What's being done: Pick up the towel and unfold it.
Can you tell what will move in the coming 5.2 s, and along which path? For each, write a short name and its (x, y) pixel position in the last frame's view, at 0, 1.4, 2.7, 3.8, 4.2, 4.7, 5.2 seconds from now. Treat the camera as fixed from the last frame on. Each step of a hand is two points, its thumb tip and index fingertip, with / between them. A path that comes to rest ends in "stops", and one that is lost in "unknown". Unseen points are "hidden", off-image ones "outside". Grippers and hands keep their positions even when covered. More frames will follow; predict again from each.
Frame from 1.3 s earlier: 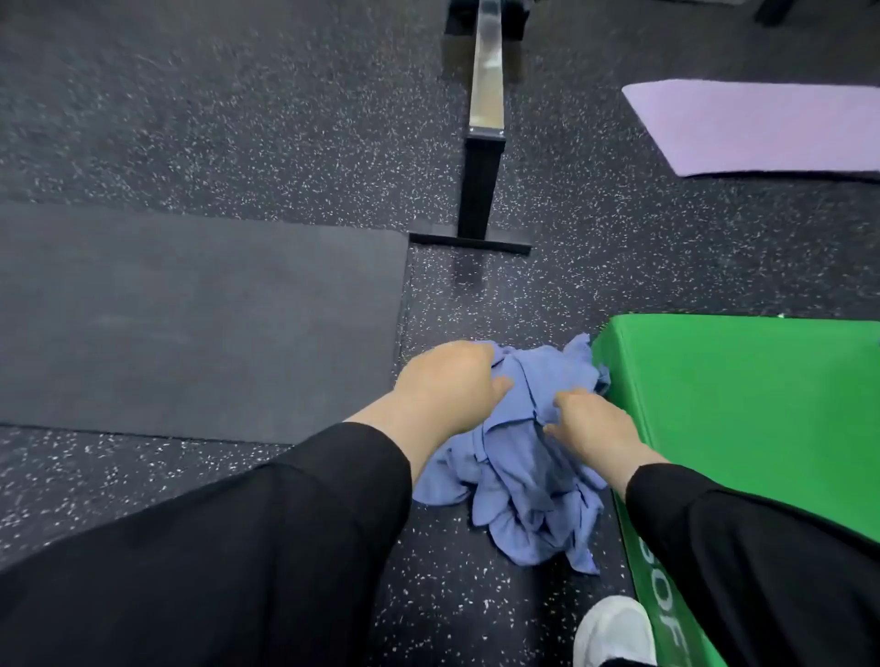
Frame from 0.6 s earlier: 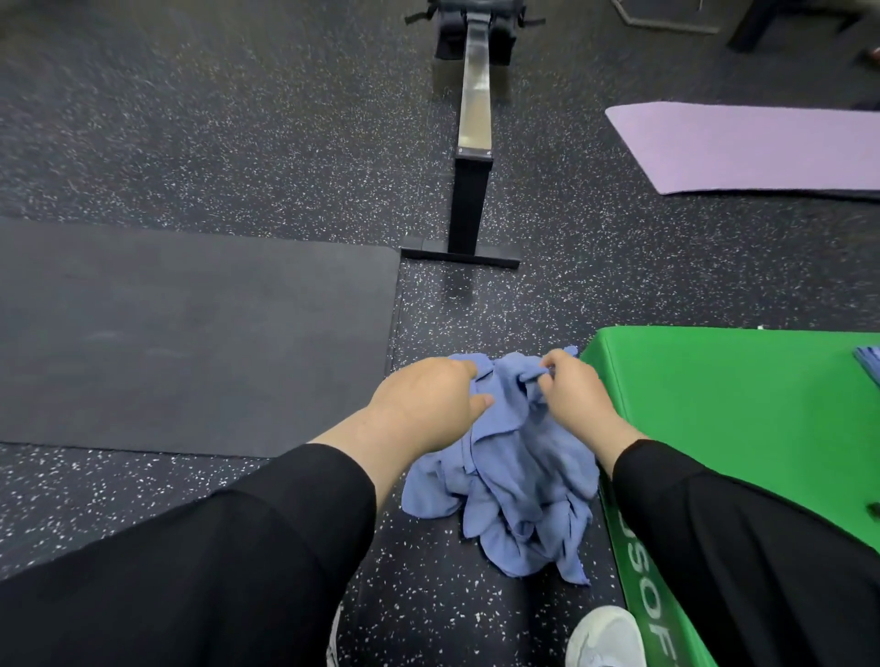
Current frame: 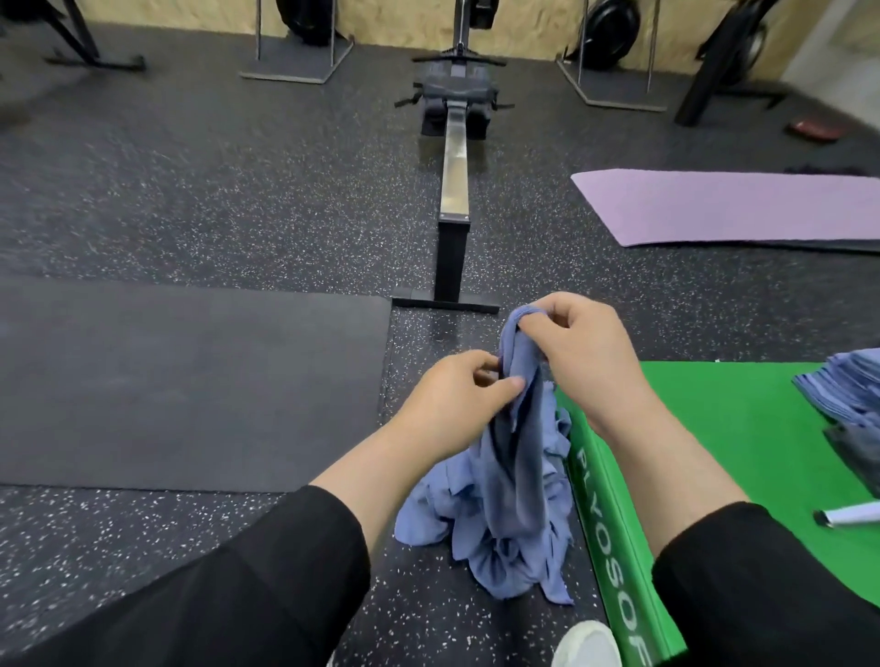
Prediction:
blue towel: (517, 433) (482, 392) (456, 428) (456, 406) (471, 415) (492, 388) (445, 443)
left hand: (520, 378)/(510, 373) (442, 298)/(432, 324) (486, 308)/(486, 352) (477, 325)/(473, 349) (475, 344)/(505, 338) (471, 348)/(466, 371) (477, 342)/(471, 365)
right hand: (528, 321)/(520, 333) (520, 364)/(568, 379) (485, 347)/(467, 325) (479, 335)/(476, 354) (491, 344)/(498, 370) (555, 309)/(550, 332) (468, 373)/(461, 351)

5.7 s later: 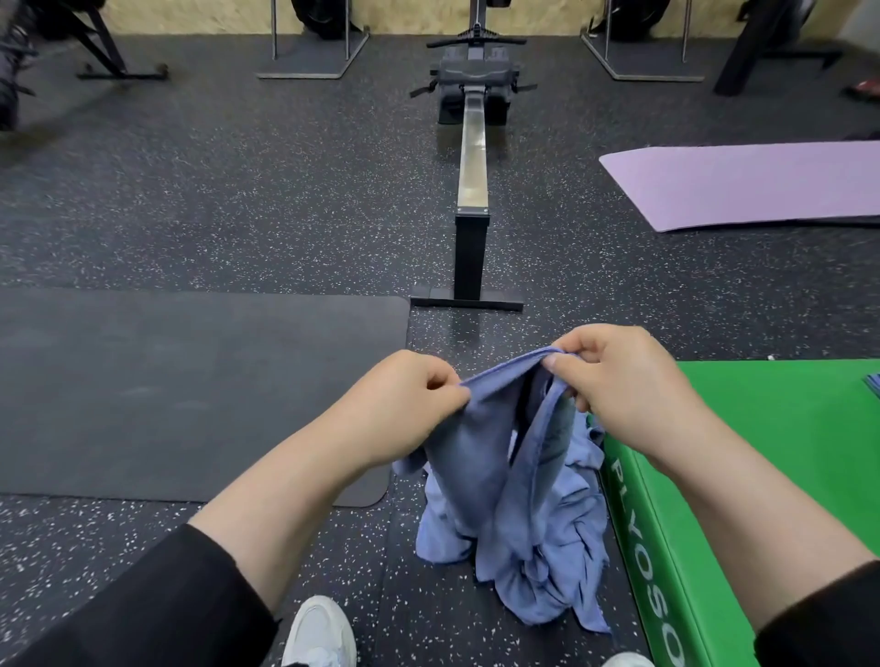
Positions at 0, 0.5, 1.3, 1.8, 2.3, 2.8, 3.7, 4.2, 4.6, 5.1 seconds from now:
blue towel: (498, 447) (456, 475) (485, 466) (478, 431) (480, 441) (475, 445) (494, 462) (509, 457) (515, 475) (501, 474)
left hand: (461, 391)/(454, 412) (498, 374)/(484, 402) (501, 377)/(481, 400) (456, 337)/(448, 361) (409, 332)/(429, 359) (375, 327)/(377, 345) (517, 372)/(518, 391) (481, 358)/(496, 351) (534, 406)/(533, 416) (457, 392)/(462, 398)
right hand: (548, 357)/(550, 371) (495, 391)/(480, 384) (495, 399)/(470, 389) (517, 393)/(511, 341) (564, 374)/(558, 387) (552, 361)/(596, 394) (519, 368)/(495, 393) (551, 385)/(534, 403) (561, 385)/(533, 396) (553, 388)/(521, 400)

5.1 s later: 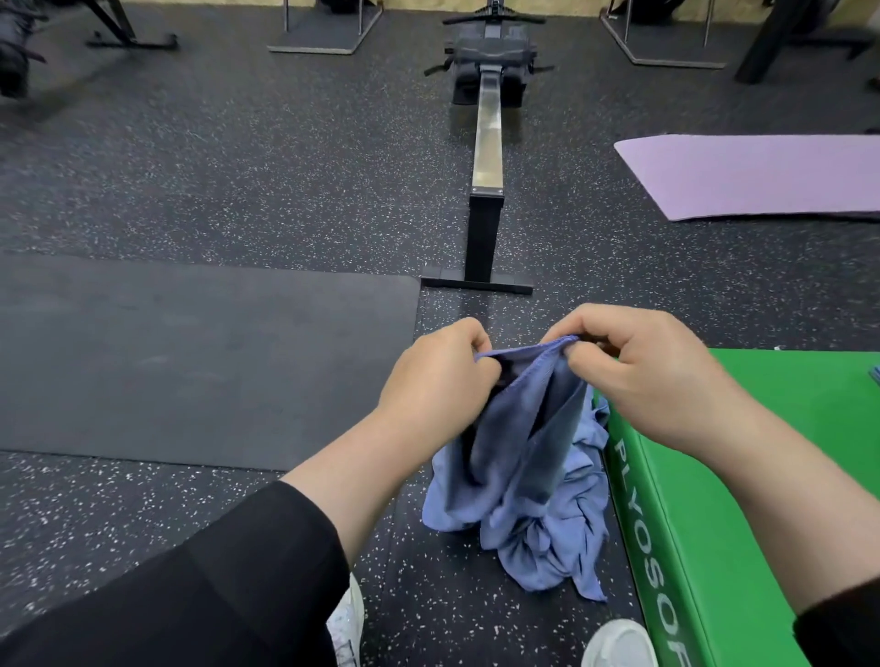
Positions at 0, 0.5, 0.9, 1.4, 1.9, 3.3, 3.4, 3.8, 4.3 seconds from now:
blue towel: (520, 433) (498, 400) (507, 421) (513, 390) (509, 381) (511, 411) (507, 407) (511, 389) (516, 363)
left hand: (478, 358)/(482, 364) (347, 366)/(379, 363) (356, 368)/(380, 372) (383, 329)/(381, 345) (393, 295)/(397, 307) (484, 394)/(462, 399) (448, 393)/(434, 398) (406, 353)/(408, 357) (398, 299)/(389, 321)
right hand: (574, 352)/(544, 362) (637, 333)/(609, 338) (658, 365)/(632, 368) (665, 355)/(643, 352) (671, 347)/(655, 346) (562, 324)/(552, 328) (579, 319)/(571, 326) (628, 318)/(616, 324) (636, 314)/(630, 341)

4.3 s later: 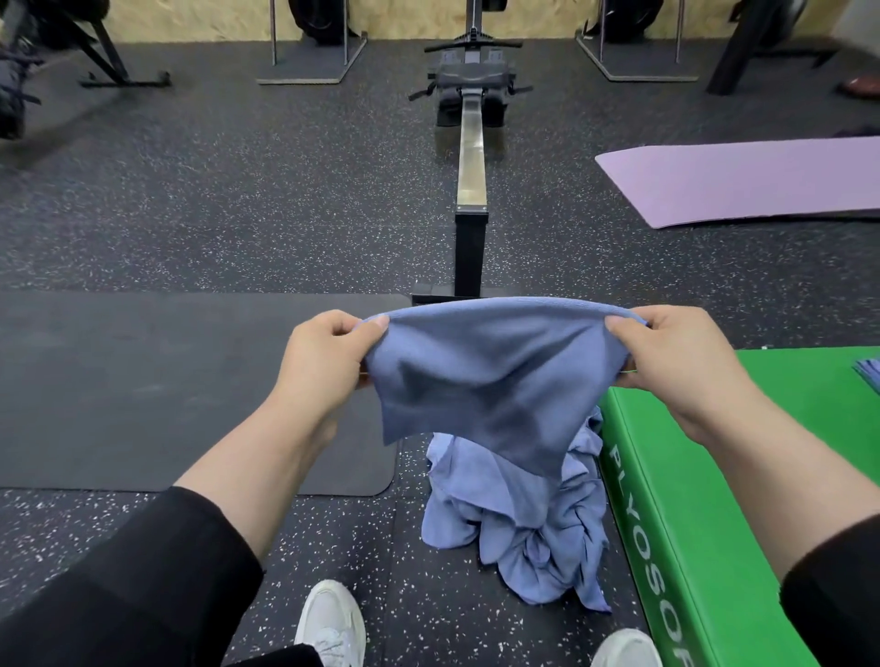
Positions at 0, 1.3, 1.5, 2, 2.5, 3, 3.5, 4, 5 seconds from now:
blue towel: (498, 374) (465, 396) (480, 410) (501, 403) (494, 405) (477, 377) (486, 403) (477, 398) (468, 395)
left hand: (382, 318)/(374, 339) (441, 341)/(466, 343) (430, 356)/(455, 326) (464, 398)/(453, 390) (446, 366)/(419, 386) (431, 333)/(417, 308) (471, 351)/(453, 345) (452, 356)/(435, 364) (485, 375)/(475, 383)
right hand: (608, 322)/(605, 348) (507, 351)/(487, 359) (508, 351)/(483, 364) (537, 341)/(510, 350) (545, 345)/(523, 355) (547, 322)/(525, 330) (526, 324)/(516, 335) (492, 346)/(491, 354) (491, 318)/(487, 309)

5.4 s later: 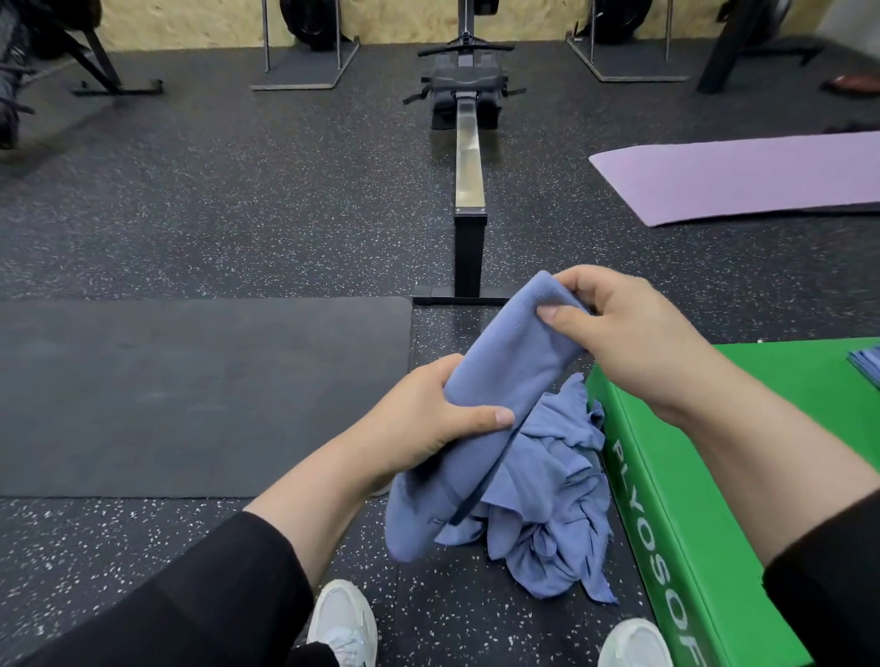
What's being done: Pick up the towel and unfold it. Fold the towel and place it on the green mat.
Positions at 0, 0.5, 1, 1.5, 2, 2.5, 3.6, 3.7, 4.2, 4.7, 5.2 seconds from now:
blue towel: (485, 406) (519, 393) (583, 395) (748, 464) (751, 489) (752, 474) (762, 482) (762, 480) (783, 479) stops
blue towel: hidden hidden hidden (513, 447) (513, 447) (513, 447) (513, 447) (513, 447) (513, 447) (513, 447) (493, 443)
left hand: (514, 417)/(496, 385) (484, 456)/(474, 432) (488, 450)/(477, 436) (662, 477)/(643, 461) (681, 505)/(667, 483) (703, 502)/(686, 483) (715, 523)/(707, 486) (713, 523)/(705, 487) (545, 470)/(524, 477) (459, 461)/(446, 465) (437, 443)/(429, 451)
right hand: (538, 308)/(531, 305) (613, 291)/(595, 292) (705, 331)/(688, 333) outside/(879, 440) (865, 478)/(858, 466) (810, 493)/(800, 476) (790, 495)/(802, 473) (791, 497)/(803, 476) (608, 420)/(606, 410) (496, 455)/(507, 439) (513, 383)/(519, 387)

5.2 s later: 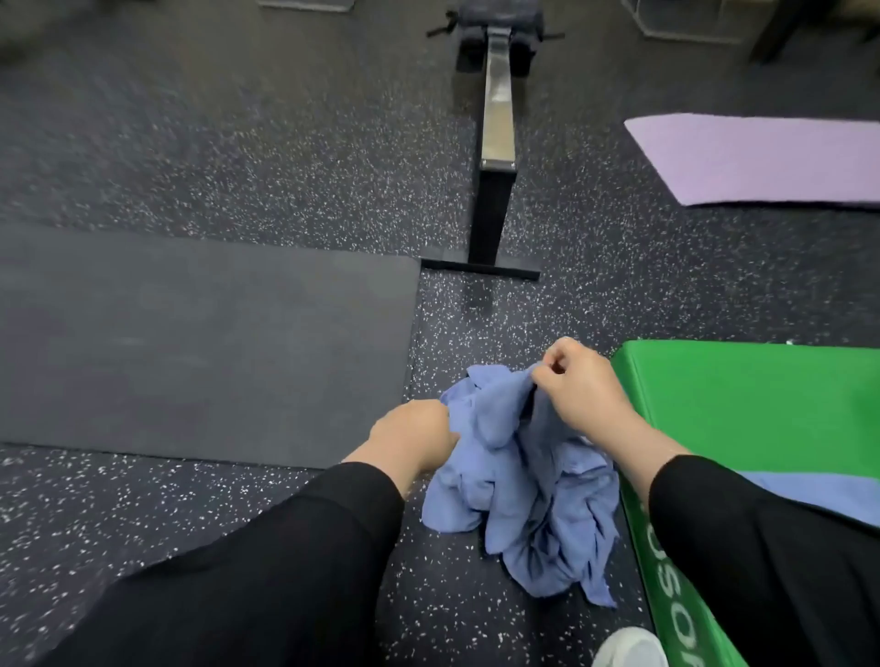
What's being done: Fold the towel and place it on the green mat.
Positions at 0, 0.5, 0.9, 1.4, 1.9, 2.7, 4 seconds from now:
blue towel: (506, 433) (574, 396) (580, 380) (502, 412) (511, 411) (549, 412) (506, 380)
left hand: (446, 430)/(436, 439) (503, 350)/(487, 332) (497, 348)/(510, 343) (518, 304)/(571, 259) (539, 286)/(565, 262) (564, 308)/(559, 289) (461, 211)/(454, 251)
right hand: (541, 370)/(548, 376) (666, 304)/(668, 313) (674, 283)/(686, 295) (566, 352)/(557, 288) (564, 323)/(555, 326) (571, 316)/(553, 333) (547, 338)/(567, 365)

